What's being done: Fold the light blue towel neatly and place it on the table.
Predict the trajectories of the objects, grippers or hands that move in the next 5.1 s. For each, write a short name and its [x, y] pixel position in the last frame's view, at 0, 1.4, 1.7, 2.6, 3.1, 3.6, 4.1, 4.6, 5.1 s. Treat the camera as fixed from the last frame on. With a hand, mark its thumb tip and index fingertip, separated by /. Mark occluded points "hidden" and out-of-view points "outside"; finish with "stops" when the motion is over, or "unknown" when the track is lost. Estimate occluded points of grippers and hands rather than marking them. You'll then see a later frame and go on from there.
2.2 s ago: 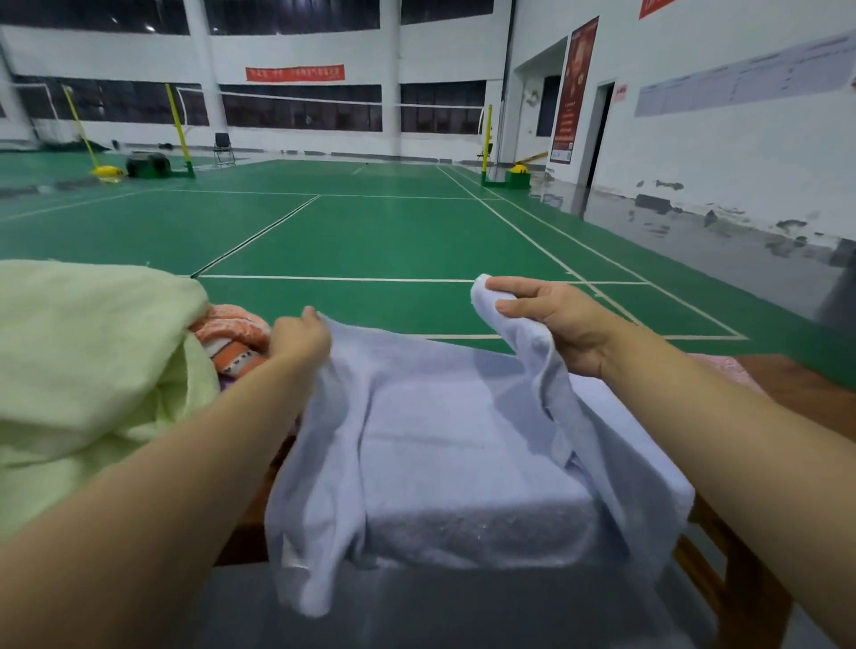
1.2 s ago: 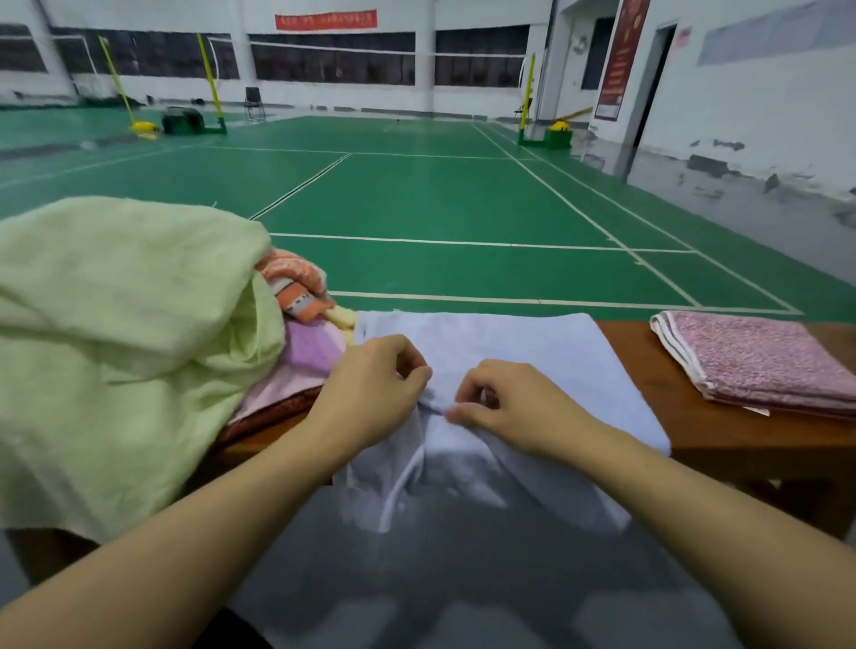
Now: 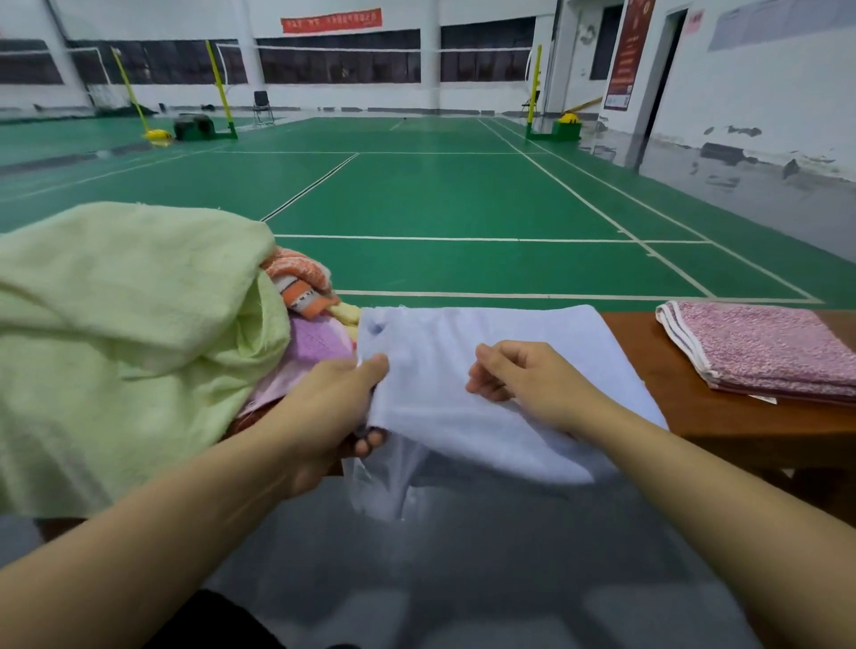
light blue towel: [488, 401] [496, 411] [506, 336] [505, 382] [526, 401] [524, 400] [518, 375] [515, 368] [515, 361]
left hand: [388, 361]/[392, 401] [379, 300]/[354, 290] [345, 204]/[344, 204] [516, 381]/[486, 370] [474, 334]/[492, 329] [473, 361]/[448, 365] [464, 303]/[457, 313] [477, 302]/[496, 316] [470, 291]/[444, 292]
right hand: [479, 348]/[473, 381] [605, 324]/[617, 350] [701, 222]/[668, 243] [525, 347]/[517, 342] [566, 333]/[588, 356] [547, 363]/[590, 368] [560, 298]/[562, 312] [557, 300]/[550, 309] [558, 281]/[580, 274]

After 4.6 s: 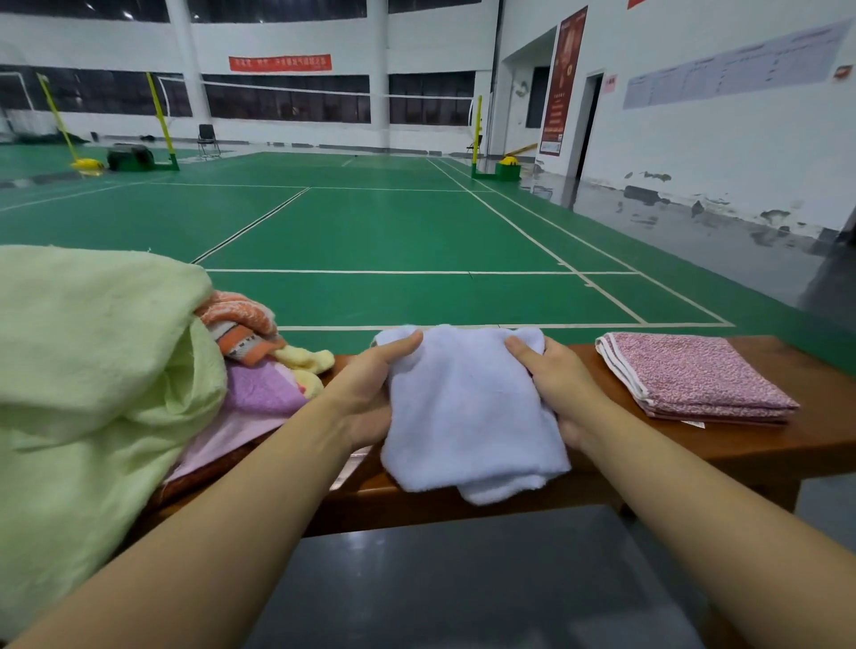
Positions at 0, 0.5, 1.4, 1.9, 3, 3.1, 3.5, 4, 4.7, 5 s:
light blue towel: [468, 408] [469, 400] [450, 398] [438, 426] [451, 428] [454, 428] [411, 442] [393, 445] [502, 411] [703, 331]
left hand: [427, 343]/[447, 356] [420, 333]/[395, 333] [414, 315]/[386, 288] [412, 375]/[386, 342] [455, 419]/[386, 345] [458, 412]/[396, 363] [375, 414]/[339, 371] [424, 406]/[424, 377] [446, 374]/[423, 363] [594, 297]/[568, 295]
right hand: [505, 338]/[499, 347] [505, 321]/[525, 313] [477, 338]/[504, 292] [473, 398]/[489, 348] [497, 406]/[511, 370] [502, 398]/[513, 364] [473, 411]/[500, 389] [434, 421]/[423, 396] [494, 376]/[483, 362] [636, 306]/[619, 294]

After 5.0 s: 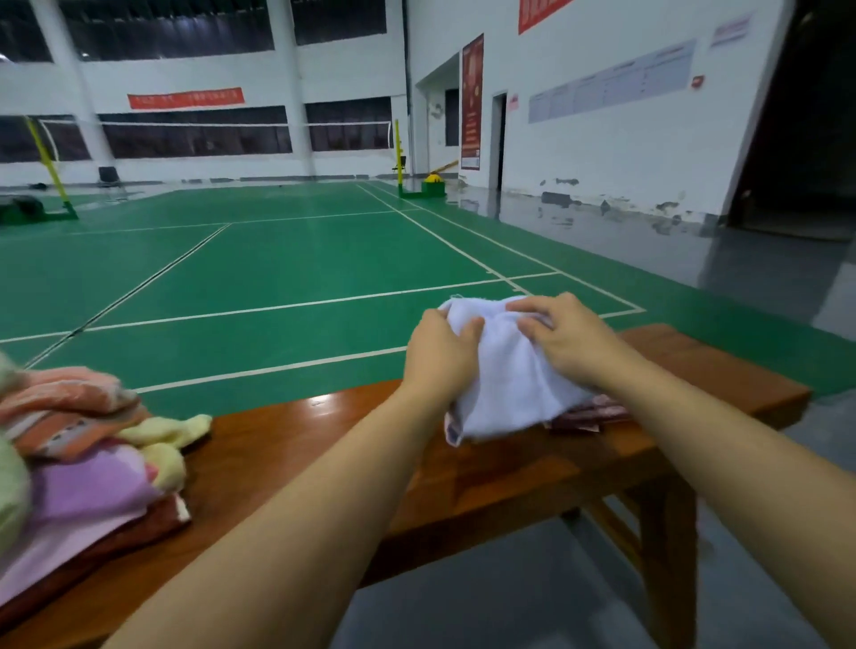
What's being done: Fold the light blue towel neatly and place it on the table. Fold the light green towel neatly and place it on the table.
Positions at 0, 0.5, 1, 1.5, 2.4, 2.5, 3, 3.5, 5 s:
light blue towel: [506, 368] [601, 359] [510, 437] stops
light green striped towel: [11, 442] [11, 442] [11, 442] outside [221, 450] [311, 472] [373, 469] [336, 462] [399, 441]
left hand: [473, 317]/[453, 317] [552, 364]/[532, 349] [448, 350]/[437, 330] outside [77, 410]/[71, 412] [190, 448]/[186, 444] [264, 427]/[237, 435] [350, 311]/[368, 328] [359, 436]/[300, 412]
right hand: [517, 320]/[503, 309] [571, 360]/[559, 354] [472, 336]/[467, 320] [27, 355]/[63, 390] [324, 331]/[337, 341] [393, 363]/[409, 371] [453, 368]/[468, 381] [356, 320]/[335, 290] [447, 366]/[443, 333]

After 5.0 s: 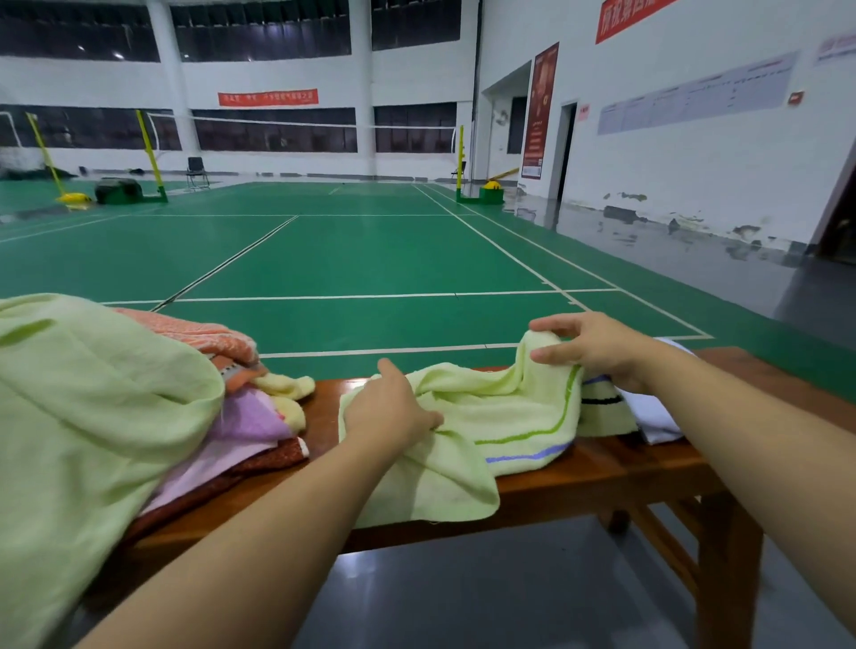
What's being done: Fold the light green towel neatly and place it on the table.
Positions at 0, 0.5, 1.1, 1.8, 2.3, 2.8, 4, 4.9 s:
light green striped towel: [475, 422] [471, 418] [461, 420] [444, 406] [433, 348] [403, 291] [442, 443] [435, 450]
left hand: [444, 411]/[393, 384] [427, 382]/[419, 399] [371, 349]/[365, 352] [336, 423]/[343, 423] [180, 151]/[211, 181] outside [389, 440]/[387, 405] [375, 380]/[357, 372]
right hand: [531, 358]/[526, 329] [544, 360]/[545, 331] [499, 385]/[502, 387] [503, 370]/[534, 407] [667, 157]/[648, 198] [660, 165]/[773, 145] [505, 395]/[525, 420] [483, 378]/[491, 367]

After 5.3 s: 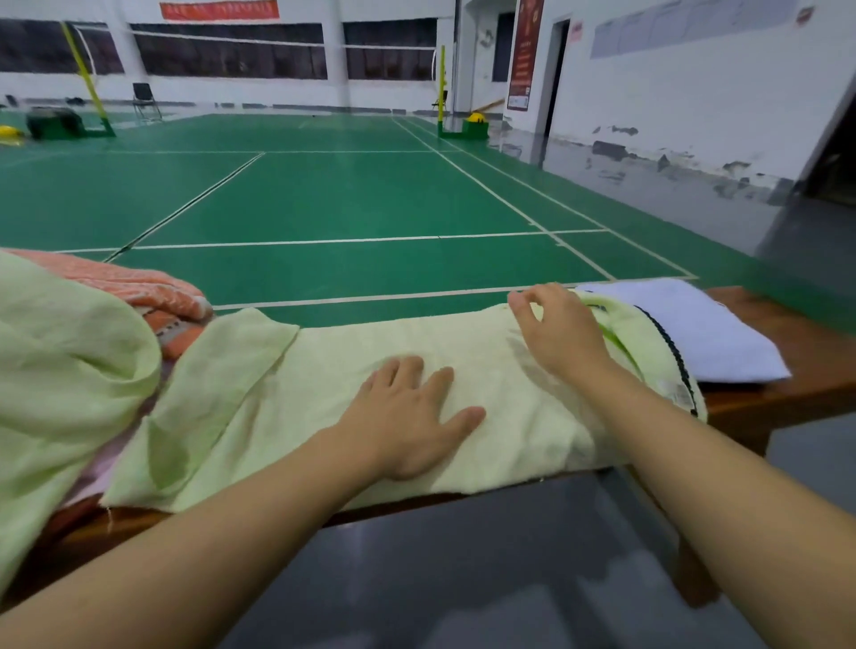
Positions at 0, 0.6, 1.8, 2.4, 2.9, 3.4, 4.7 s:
light green striped towel: [408, 401] [387, 400] [411, 393] [407, 386] [432, 394] [470, 397] [411, 415]
left hand: [477, 407]/[450, 369] [565, 394]/[560, 381] [684, 366]/[646, 391] [657, 355]/[639, 371] [668, 349]/[681, 349] [709, 334]/[731, 328] [382, 346]/[365, 352]
right hand: [516, 294]/[518, 308] [597, 312]/[601, 305] [596, 284]/[597, 285] [649, 260]/[648, 299] [672, 254]/[631, 285] [764, 241]/[721, 255] [455, 275]/[468, 312]

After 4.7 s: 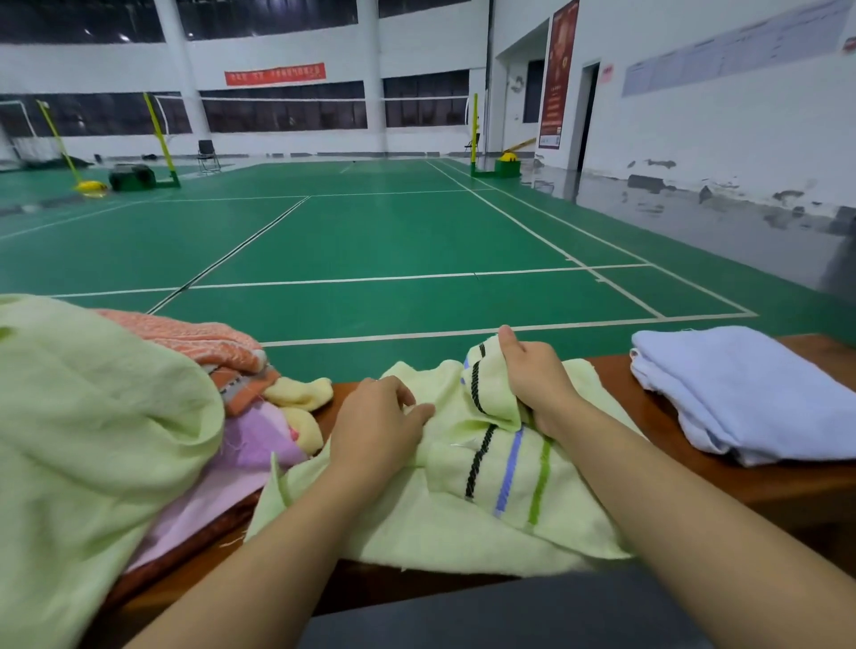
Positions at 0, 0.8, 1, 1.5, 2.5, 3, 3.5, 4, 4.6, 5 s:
light green striped towel: [461, 475] [462, 468] [454, 470] [445, 484] [447, 455] [455, 445] [461, 451] [467, 449] [478, 465] [490, 376]
left hand: [431, 399]/[413, 405] [403, 342]/[408, 344] [391, 332]/[400, 365] [324, 351]/[328, 357] [324, 355]/[324, 359] [316, 353]/[318, 356] [310, 350]/[318, 357] [309, 359]/[315, 357] [314, 371]/[324, 357] [328, 296]/[330, 303]
right hand: [506, 326]/[521, 365] [411, 301]/[417, 357] [385, 305]/[370, 359] [402, 469]/[413, 448] [233, 585]/[243, 562] [237, 487]/[260, 488] [292, 501]/[316, 489] [330, 477]/[336, 457] [431, 388]/[406, 382] [540, 271]/[543, 268]

